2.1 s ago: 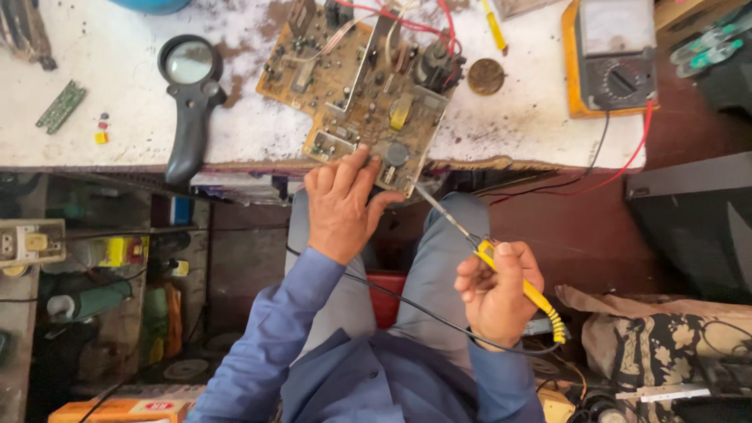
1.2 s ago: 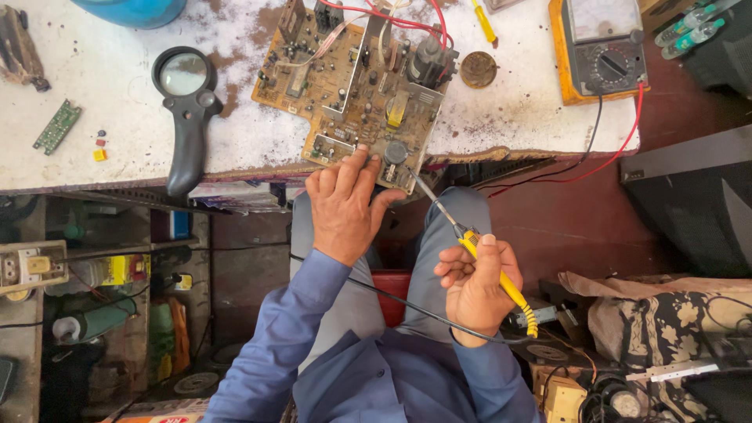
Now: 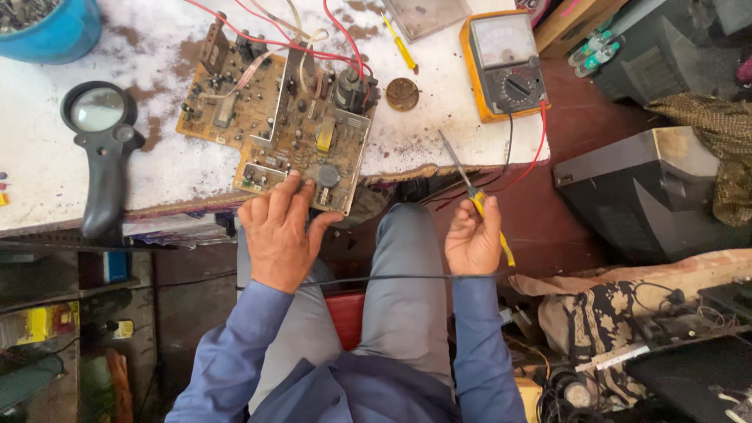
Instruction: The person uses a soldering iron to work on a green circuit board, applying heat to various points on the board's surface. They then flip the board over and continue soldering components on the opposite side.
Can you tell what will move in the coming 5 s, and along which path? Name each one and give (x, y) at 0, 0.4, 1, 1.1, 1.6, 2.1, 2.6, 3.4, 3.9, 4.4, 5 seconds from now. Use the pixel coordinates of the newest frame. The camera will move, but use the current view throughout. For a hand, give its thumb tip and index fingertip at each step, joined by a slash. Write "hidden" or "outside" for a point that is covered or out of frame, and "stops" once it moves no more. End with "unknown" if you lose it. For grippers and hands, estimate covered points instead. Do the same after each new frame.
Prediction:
yellow-handled soldering iron: (479, 202) (472, 235) (415, 251) (415, 251) (414, 252) (414, 252) (479, 217) (424, 245) (417, 251) stops
right hand: (497, 202)/(482, 201) (490, 232)/(479, 238) (434, 244)/(421, 255) (436, 245)/(420, 255) (435, 245)/(419, 253) (434, 244)/(419, 254) (495, 209)/(479, 215) (440, 242)/(429, 248) (431, 248)/(423, 252) stops

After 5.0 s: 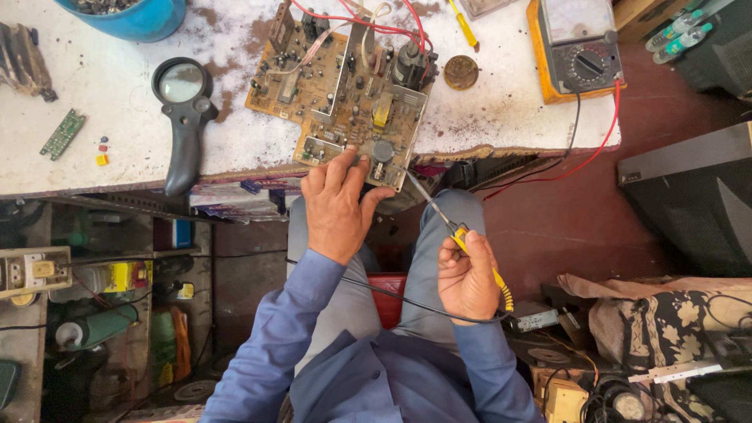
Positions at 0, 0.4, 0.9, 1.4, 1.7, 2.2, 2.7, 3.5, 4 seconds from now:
yellow-handled soldering iron: (461, 237) (460, 238) (458, 240) (456, 240) (457, 240) (458, 240) (456, 239) (471, 240) (473, 222)
right hand: (474, 237)/(466, 240) (474, 236)/(464, 238) (471, 238)/(461, 240) (470, 240)/(460, 241) (471, 240)/(462, 240) (472, 239)/(460, 239) (472, 238)/(459, 239) (487, 239)/(473, 239) (488, 216)/(481, 223)

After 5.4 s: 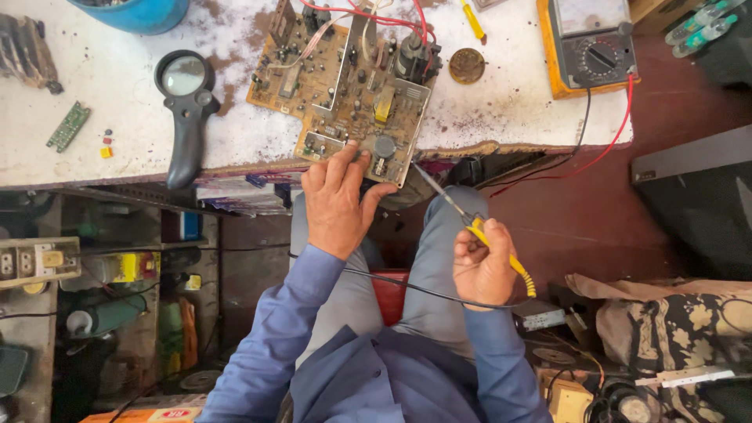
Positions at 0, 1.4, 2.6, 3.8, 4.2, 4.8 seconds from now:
yellow-handled soldering iron: (477, 227) (485, 229) (510, 113) (469, 226) stops
right hand: (494, 224)/(483, 228) (502, 225)/(488, 227) (518, 103)/(518, 120) (489, 223)/(477, 228) stops

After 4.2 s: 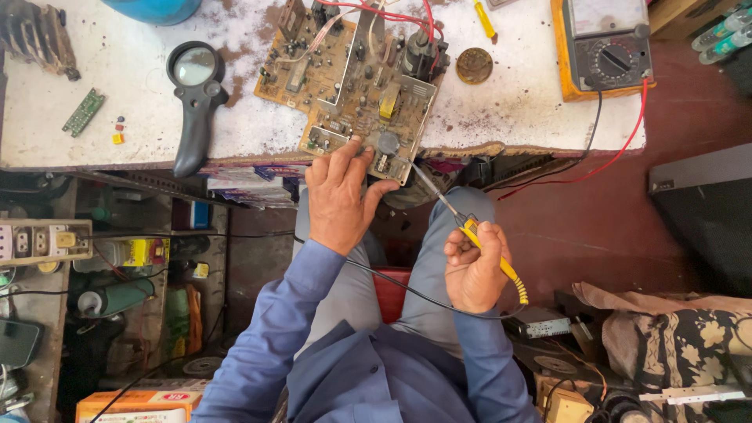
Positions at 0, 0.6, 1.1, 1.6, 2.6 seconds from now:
yellow-handled soldering iron: (469, 228) (468, 230) (541, 194) (498, 225) (476, 229)
right hand: (488, 227)/(478, 232) (488, 229)/(479, 234) (562, 197)/(547, 195) (519, 224)/(510, 227) (494, 226)/(482, 232)

